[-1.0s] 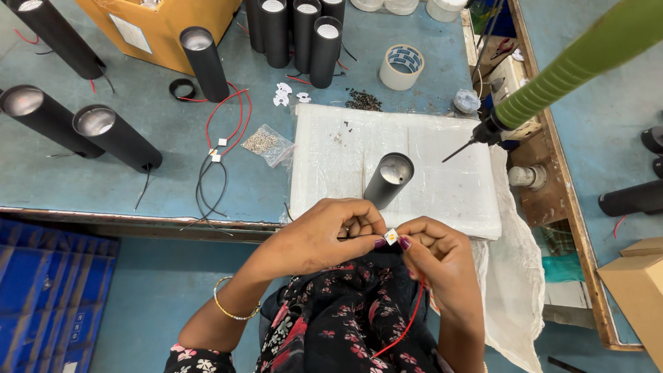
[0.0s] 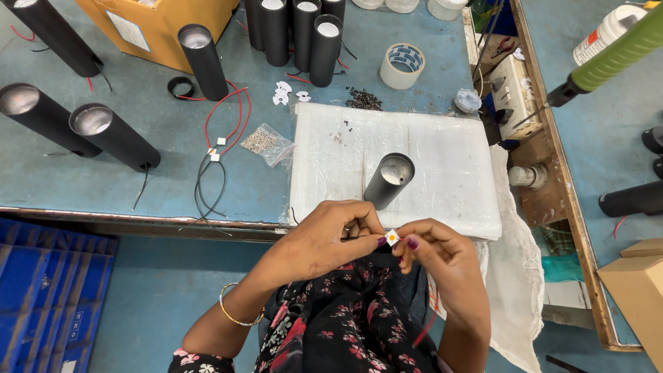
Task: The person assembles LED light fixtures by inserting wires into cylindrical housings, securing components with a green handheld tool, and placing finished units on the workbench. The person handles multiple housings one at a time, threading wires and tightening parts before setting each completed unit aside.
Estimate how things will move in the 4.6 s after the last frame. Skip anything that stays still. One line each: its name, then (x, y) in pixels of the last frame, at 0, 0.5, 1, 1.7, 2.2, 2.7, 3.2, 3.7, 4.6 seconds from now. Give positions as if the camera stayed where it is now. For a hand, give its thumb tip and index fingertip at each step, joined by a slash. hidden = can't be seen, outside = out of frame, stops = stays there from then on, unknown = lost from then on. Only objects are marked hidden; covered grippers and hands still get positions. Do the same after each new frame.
LED chip with red and black wires: (392, 237) (385, 238) (363, 223) (423, 149) (362, 197) (363, 258) (375, 246) (394, 238) (377, 252)
black cylindrical housing: (388, 181) (388, 181) (388, 181) (388, 181) (385, 179) (390, 198) stops
left hand: (381, 242)/(373, 243) (382, 229)/(373, 239) (325, 217)/(322, 212) (292, 162)/(292, 156) (386, 158)/(387, 160) (389, 185)/(386, 187) (393, 188)/(390, 189) (367, 195)/(360, 190) (388, 210)/(384, 202)
right hand: (414, 236)/(399, 236) (405, 246)/(398, 234) (430, 252)/(427, 240) (476, 201)/(479, 189) (425, 181)/(425, 171) (421, 215)/(418, 205) (410, 217)/(410, 204) (399, 204)/(402, 193) (385, 213)/(390, 194)

